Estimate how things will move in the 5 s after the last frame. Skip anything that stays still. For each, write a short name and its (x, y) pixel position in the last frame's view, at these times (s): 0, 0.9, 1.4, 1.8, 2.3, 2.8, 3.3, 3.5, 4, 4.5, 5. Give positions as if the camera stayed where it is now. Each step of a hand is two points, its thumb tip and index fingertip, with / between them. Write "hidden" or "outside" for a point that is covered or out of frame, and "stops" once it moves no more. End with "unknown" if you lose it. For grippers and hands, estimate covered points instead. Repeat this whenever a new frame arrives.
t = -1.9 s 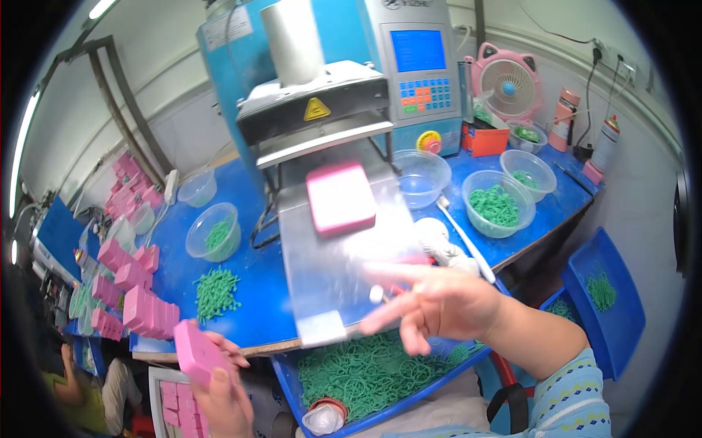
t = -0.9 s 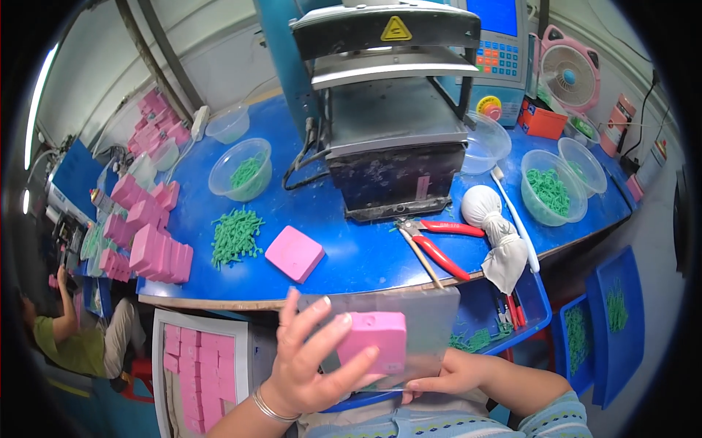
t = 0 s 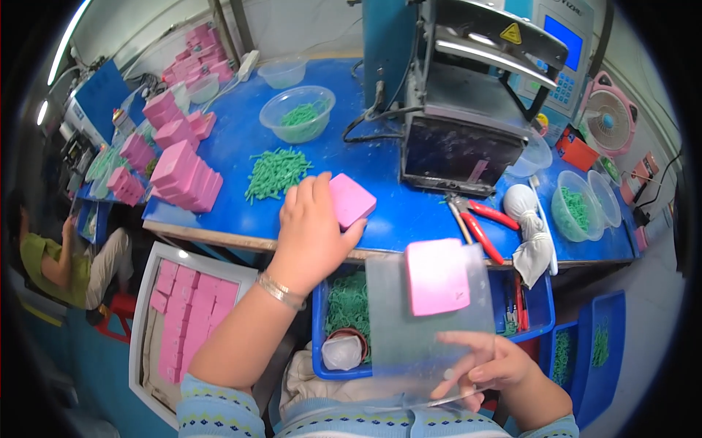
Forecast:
pink rubber mold block: (437, 276) (438, 224) (452, 202) (524, 121) (487, 78) hidden hidden hidden hidden hidden hidden
pink rubber mold block: (348, 200) (212, 365) hidden hidden hidden hidden hidden hidden hidden hidden hidden
clear plastic plate: (430, 326) (431, 273) (446, 271) (517, 204) (481, 115) (474, 113) (476, 119) (473, 114) (480, 112) stops
pink rubber mold block with yellow-lined cavity: hidden hidden hidden hidden hidden hidden hidden hidden (395, 312) (422, 347) (422, 337)
left hand: (354, 223)/(326, 173) (221, 372)/(205, 356) (218, 379)/(208, 363) (216, 366)/(213, 360) (213, 369)/(211, 361) (208, 391)/(201, 378) (195, 370)/(173, 360) (194, 340)/(185, 318) (396, 313)/(391, 270) (423, 369)/(432, 312) (423, 370)/(410, 294)
right hand: (477, 376)/(436, 342) (481, 311)/(445, 276) (502, 324)/(458, 277) (587, 254)/(524, 199) (544, 138)/(514, 138) (532, 122)/(506, 147) (528, 132)/(503, 153) (523, 131)/(501, 152) (470, 270)/(433, 289) (419, 343)/(435, 339) (462, 312)/(439, 320)

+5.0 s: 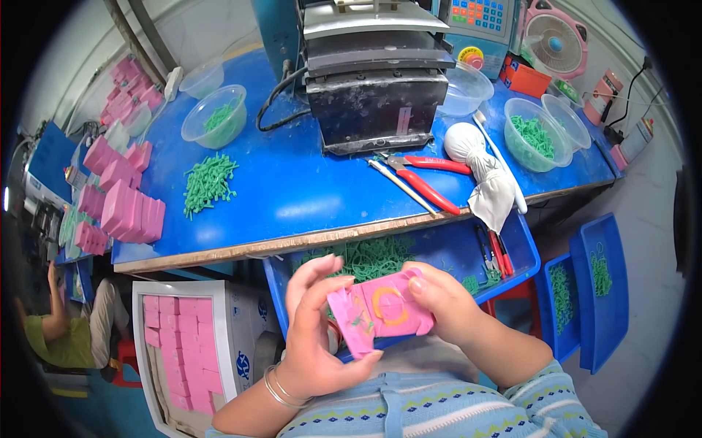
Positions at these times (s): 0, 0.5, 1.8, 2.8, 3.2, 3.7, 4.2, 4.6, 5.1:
pink rubber mold block with yellow-lined cavity: (381, 312) (349, 312) (380, 293) (320, 193) stops
pink and yellow horseshoe-shaped mold insert: hidden (340, 290) (361, 282) (398, 250) (348, 278) (335, 295) (345, 312) (348, 318) (345, 319)
green wax ring with stem: (360, 319) (339, 287) (371, 284) (387, 248) (335, 273) (324, 285) (343, 292) (350, 296) (345, 302)
red-handled cutting pliers: (422, 175) (422, 175) (422, 175) (422, 175) (422, 175) (440, 218) (398, 296) (399, 294) (397, 303)
left hand: (386, 348)/(345, 272) (294, 252)/(361, 262) (341, 272)/(337, 264) (346, 276)/(324, 222) (324, 275)/(345, 248) (313, 294)/(334, 259) (332, 291)/(355, 281) (343, 303)/(357, 285) (337, 295)/(364, 293)
right hand: (412, 278)/(392, 291) (397, 351)/(409, 331) (380, 294)/(389, 276) (414, 264)/(416, 246) (411, 227)/(426, 190) (444, 252)/(463, 254) (407, 321)/(437, 307) (407, 317)/(426, 300) (410, 321)/(431, 323)

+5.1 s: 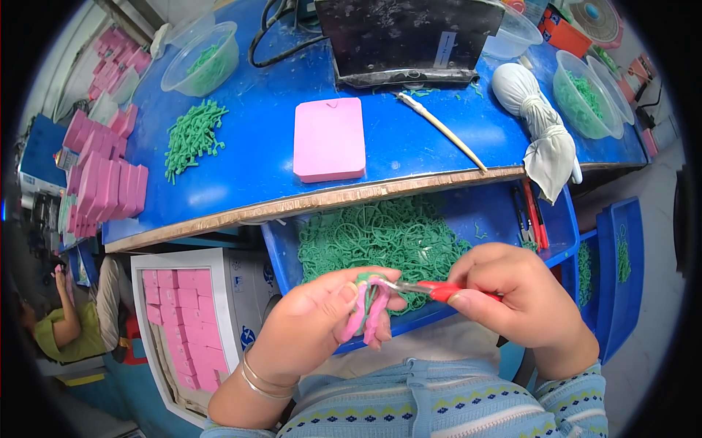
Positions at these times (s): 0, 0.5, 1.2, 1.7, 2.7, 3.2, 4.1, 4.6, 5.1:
pink and yellow horseshoe-shaped mold insert: (365, 309) (363, 301) (364, 305) (367, 303) (378, 294) (402, 290) (418, 320) (427, 307) (434, 312)
green wax ring with stem: (365, 286) (364, 283) (371, 292) (372, 288) (366, 289) (393, 286) (411, 311) (410, 306) (420, 318)
red-handled cutting pliers: (434, 290) (425, 287) (423, 289) (425, 291) (460, 123) (470, 127) stops
left hand: (355, 281)/(388, 271) (346, 278)/(377, 265) (353, 274)/(390, 279) (352, 271)/(393, 279) (356, 276)/(357, 268) (380, 300)/(381, 272) (383, 310)/(393, 295) (396, 309)/(395, 285) (402, 326)/(407, 298)
right hand: (449, 315)/(471, 314) (437, 329)/(474, 302) (443, 329)/(476, 295) (440, 320)/(466, 294) (461, 142)/(484, 120) (432, 273)/(422, 272) (432, 317)/(424, 307) (424, 308)/(418, 295) (431, 318)/(428, 308)

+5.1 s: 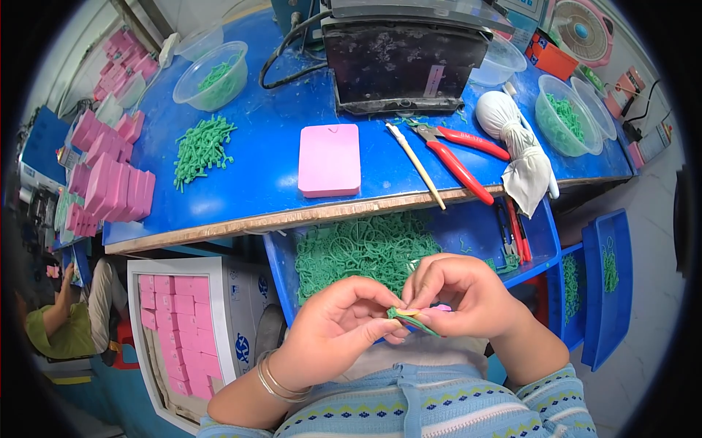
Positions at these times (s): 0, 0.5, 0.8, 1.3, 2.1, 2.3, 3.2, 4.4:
pink and yellow horseshoe-shaped mold insert: (420, 313) (418, 305) (412, 304) (399, 305) (437, 333) (430, 335) (431, 304) hidden
green wax ring with stem: (407, 319) (410, 304) (405, 303) (395, 299) (375, 292) (374, 291) (368, 296) (399, 316)
left hand: (391, 325)/(396, 300) (383, 313)/(385, 286) (381, 306)/(376, 304) (372, 308)/(360, 311) (353, 300)/(345, 303) (367, 301)/(359, 287) (385, 306)/(385, 300) (395, 332)/(397, 310)
right hand: (417, 319)/(415, 310) (423, 301)/(429, 290) (416, 297)/(421, 290) (411, 285)/(412, 284) (414, 295)/(402, 293) (411, 303)/(404, 303) (425, 265)/(409, 287) (408, 319)/(407, 300)

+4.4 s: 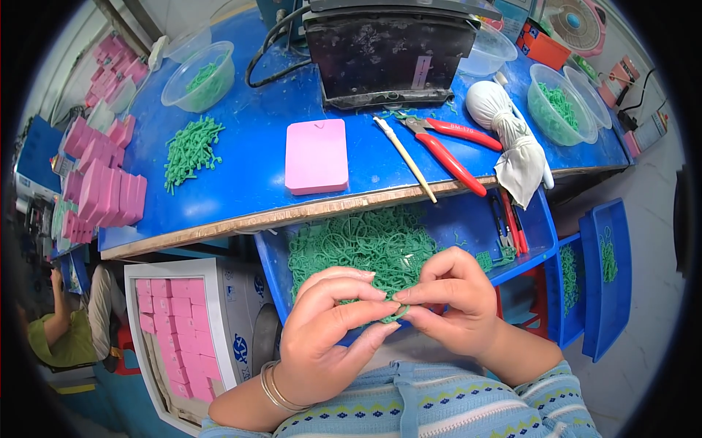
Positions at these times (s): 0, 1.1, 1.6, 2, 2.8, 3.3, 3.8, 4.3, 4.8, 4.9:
pink rubber mold block with yellow-lined cavity: (316, 155) (316, 155) (316, 155) (316, 155) (254, 247) (411, 324) (394, 232) (369, 245) (357, 297) (340, 305)
pink and yellow horseshoe-shaped mold insert: hidden (443, 287) (444, 270) (445, 255) (330, 156) stops
green wax ring with stem: (393, 312) (345, 236) (178, 72) hidden hidden hidden hidden hidden hidden hidden
white cloth powder pouch: (508, 134) (508, 134) (508, 134) (508, 134) (508, 134) (508, 134) (508, 134) (496, 201) (481, 173) (513, 134)
left hand: (390, 328)/(390, 306) (347, 259)/(346, 265) (183, 78)/(177, 93) (225, 85)/(190, 59) (315, 282)/(237, 202) (381, 372)/(436, 295) (340, 156)/(401, 156) (324, 162)/(395, 166) (327, 227)/(385, 233) (312, 249)/(364, 248)
right hand: (402, 315)/(400, 296) (438, 246)/(413, 275) (432, 260)/(435, 293) (407, 270)/(420, 253) (302, 264)/(302, 197) (400, 353)/(383, 304) (489, 245)/(516, 192) (485, 240)/(497, 194) (488, 209)/(498, 164) (515, 160)/(517, 120)

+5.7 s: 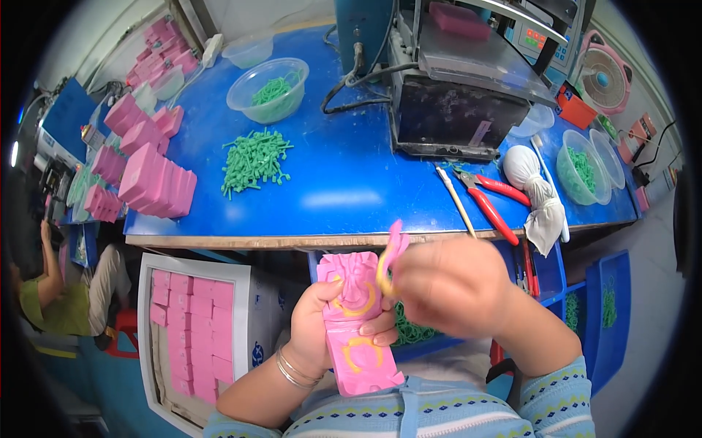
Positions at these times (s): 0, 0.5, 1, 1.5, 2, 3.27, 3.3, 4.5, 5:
pink rubber mold block with yellow-lined cavity: (358, 322) (395, 335) (429, 330) (440, 336) (442, 330) (443, 333) (443, 331) (437, 303) (436, 312)
pink and yellow horseshoe-shaped mold insert: (389, 261) (393, 309) (428, 313) (441, 317) (441, 310) (444, 310) (444, 308) hidden hidden
left hand: (337, 280)/(384, 279) (366, 278)/(416, 283) (419, 323)/(426, 288) (436, 341)/(437, 308) (427, 327)/(421, 309) (425, 332)/(425, 314) (425, 330)/(425, 312) (429, 322)/(434, 280) (424, 335)/(432, 295)
right hand: (406, 301)/(404, 283) (412, 336)/(414, 315) (427, 318)/(436, 302) (440, 320)/(454, 309) (435, 320)/(434, 307) (439, 324)/(439, 299) (438, 324)/(438, 297) (446, 310)/(461, 286) (443, 323)/(464, 296)

